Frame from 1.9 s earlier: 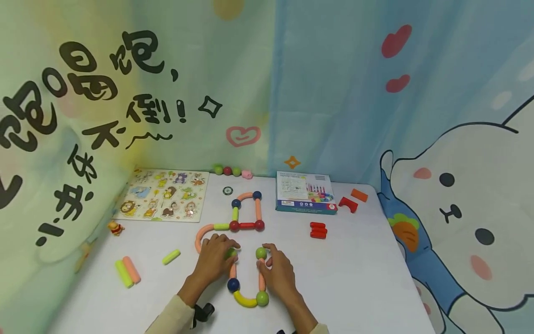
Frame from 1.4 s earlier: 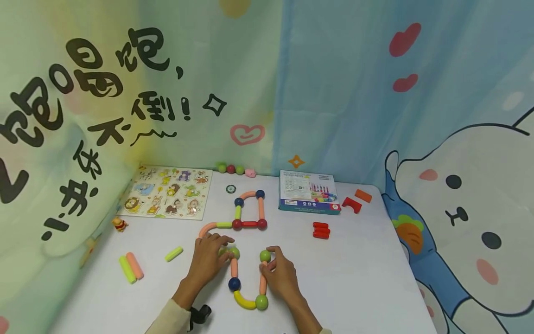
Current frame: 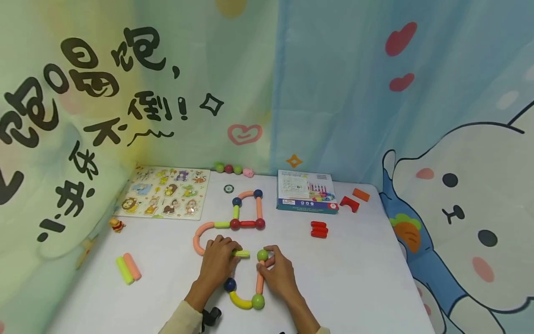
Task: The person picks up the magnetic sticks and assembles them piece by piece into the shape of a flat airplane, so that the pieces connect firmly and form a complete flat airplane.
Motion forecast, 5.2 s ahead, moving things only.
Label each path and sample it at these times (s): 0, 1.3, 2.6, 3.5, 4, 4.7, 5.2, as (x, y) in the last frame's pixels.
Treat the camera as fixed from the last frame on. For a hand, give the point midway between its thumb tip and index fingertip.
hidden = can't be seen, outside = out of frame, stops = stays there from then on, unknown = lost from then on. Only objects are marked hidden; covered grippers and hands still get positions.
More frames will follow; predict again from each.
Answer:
salmon pink magnetic stick: (132, 266) (132, 266) (176, 242) (258, 241) (262, 244) (272, 231) (273, 231)
left hand: (249, 251) (247, 252) (186, 241) (262, 224) (261, 221) (261, 219) (230, 220)
right hand: (266, 254) (262, 254) (262, 254) (269, 241) (271, 241) (279, 229) (279, 229)

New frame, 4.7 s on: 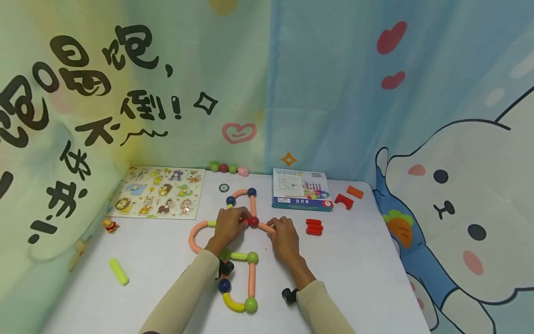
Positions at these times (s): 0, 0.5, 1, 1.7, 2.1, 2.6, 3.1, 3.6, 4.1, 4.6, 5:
lime green magnetic stick: (118, 271) (118, 271) (119, 269) (240, 239) (261, 240) (260, 245) (261, 253) stops
green magnetic ball: (233, 169) (233, 169) (233, 169) (233, 169) (233, 169) (233, 169) (233, 169) (233, 169) (233, 169) (231, 177) (232, 183)
left hand: (257, 218) (225, 219) (127, 262) (241, 236) (263, 237) (262, 253) (259, 253) (259, 254) stops
right hand: (274, 227) (275, 227) (275, 227) (275, 226) (273, 226) (269, 243) (268, 249) (248, 204) (239, 181) (236, 176) (237, 183)

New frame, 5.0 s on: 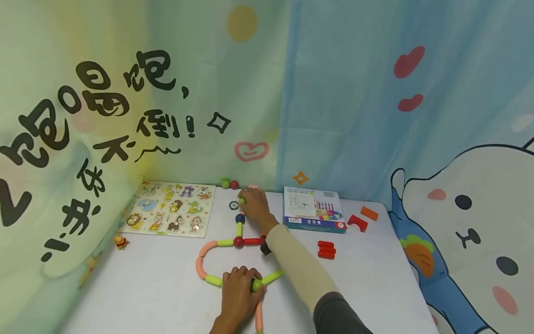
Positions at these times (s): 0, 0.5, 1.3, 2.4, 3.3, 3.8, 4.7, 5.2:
magnetic stick airplane assembly: (240, 270) (240, 271) (240, 271) (230, 270) (224, 270) stops
salmon pink magnetic stick: (280, 248) (280, 248) (280, 250) (264, 253) (252, 247) stops
lime green magnetic stick: (272, 277) (272, 277) (272, 277) (265, 274) (262, 273) hidden hidden hidden
green magnetic ball: (242, 199) (277, 221) (294, 257) (278, 266) (272, 269) stops
short red magnetic stick: (325, 244) (325, 244) (325, 244) (325, 244) (325, 244) (324, 243) (282, 260) (282, 260)
left hand: (270, 279) (279, 250) (276, 240) (271, 272) (276, 263) stops
right hand: (247, 199) (280, 217) (297, 253) (282, 262) (296, 251) (325, 239) (288, 257) (327, 245)

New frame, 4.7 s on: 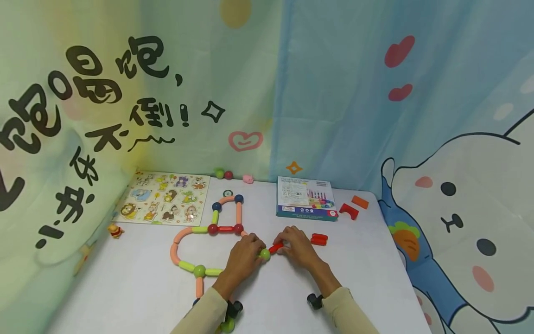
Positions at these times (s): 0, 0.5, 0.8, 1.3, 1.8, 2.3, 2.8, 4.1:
short red magnetic stick: (320, 237) (319, 237) (319, 236) (280, 261) (274, 263) stops
red magnetic ball: (229, 174) (229, 174) (229, 174) (229, 174) (229, 174) (229, 174) (229, 174) (254, 190)
right hand: (282, 245) (320, 233) (320, 234) (285, 258) (279, 241) (248, 196) (237, 184) (254, 193)

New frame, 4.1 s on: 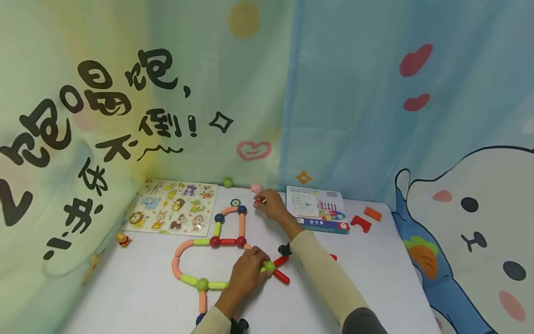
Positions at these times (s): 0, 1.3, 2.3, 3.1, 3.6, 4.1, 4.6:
red magnetic ball: (262, 199) (292, 257) stops
green magnetic ball: (228, 182) (228, 182) hidden (229, 201) (236, 194) (291, 247) (295, 284)
left hand: (277, 264) (279, 265) (278, 267) (277, 267) (279, 267) (286, 273) (288, 274)
right hand: (262, 202) (285, 231) (230, 188) (235, 199) (243, 194) (294, 245) (299, 280)

